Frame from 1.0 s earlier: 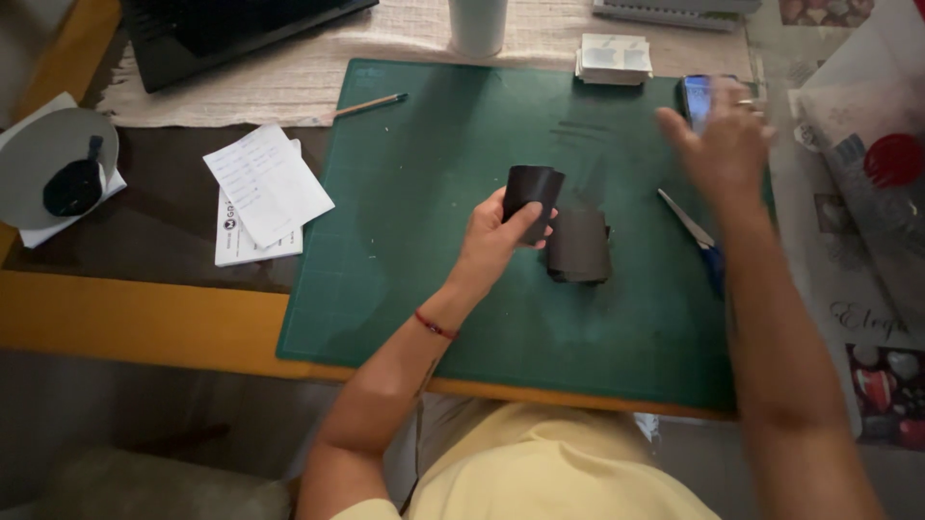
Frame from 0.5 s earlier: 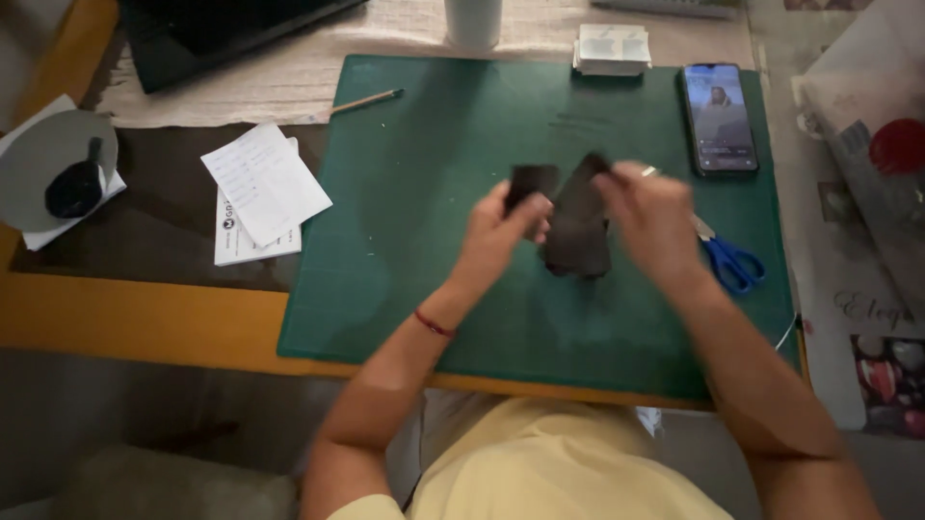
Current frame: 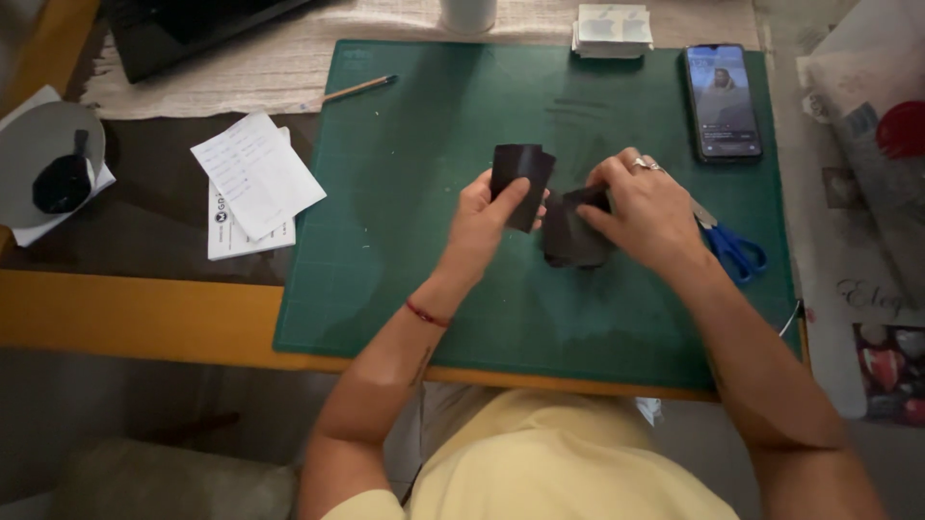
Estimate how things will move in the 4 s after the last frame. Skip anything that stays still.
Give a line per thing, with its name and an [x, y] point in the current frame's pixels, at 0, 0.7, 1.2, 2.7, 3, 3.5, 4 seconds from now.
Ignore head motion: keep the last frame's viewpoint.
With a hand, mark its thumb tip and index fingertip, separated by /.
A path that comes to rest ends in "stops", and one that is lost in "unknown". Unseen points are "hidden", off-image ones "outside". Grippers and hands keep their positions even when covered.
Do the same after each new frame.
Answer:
stack of black cards: [520, 183] [518, 185] [538, 197] [516, 185] [525, 187] stops
black card: hidden hidden hidden [585, 203] [576, 227] hidden hidden
black card: hidden hidden hidden hidden hidden [572, 174] [576, 218]
left hand: [526, 180]/[528, 179] [519, 176]/[529, 182] [553, 201]/[543, 188] [520, 176]/[528, 181] [530, 183]/[534, 182] [549, 199]/[543, 197] [527, 180]/[535, 187]
right hand: [584, 212]/[595, 179] [598, 180]/[593, 153] [566, 204]/[571, 193] [598, 187]/[592, 154] [583, 193]/[587, 167] [595, 179]/[602, 164] [587, 206]/[585, 176]

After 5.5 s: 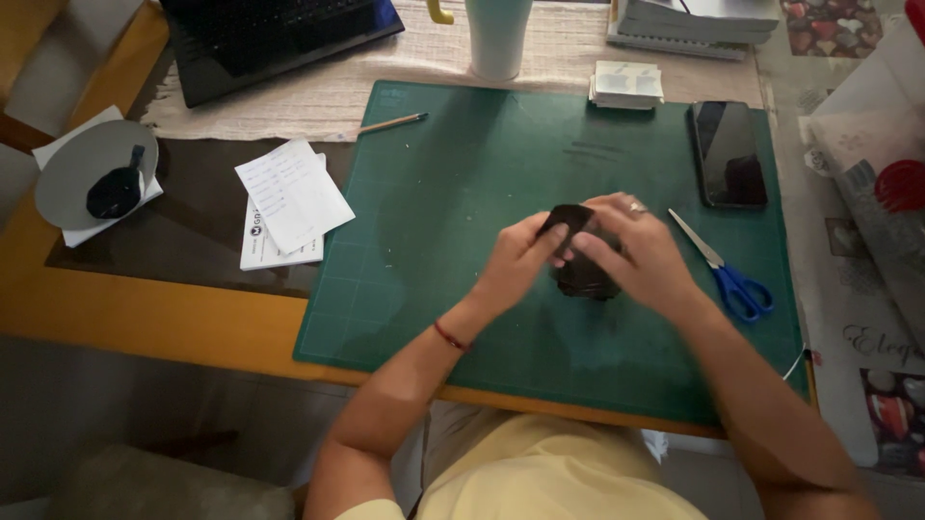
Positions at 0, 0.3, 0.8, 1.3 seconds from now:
stack of black cards: [564, 230] [571, 237] [588, 249] [588, 256]
left hand: [562, 227]/[572, 224] [574, 235]/[580, 242] [555, 217]/[564, 227] [558, 216]/[564, 219]
right hand: [578, 238]/[579, 223] [582, 232]/[576, 221] [598, 230]/[615, 232] [601, 222]/[615, 219]

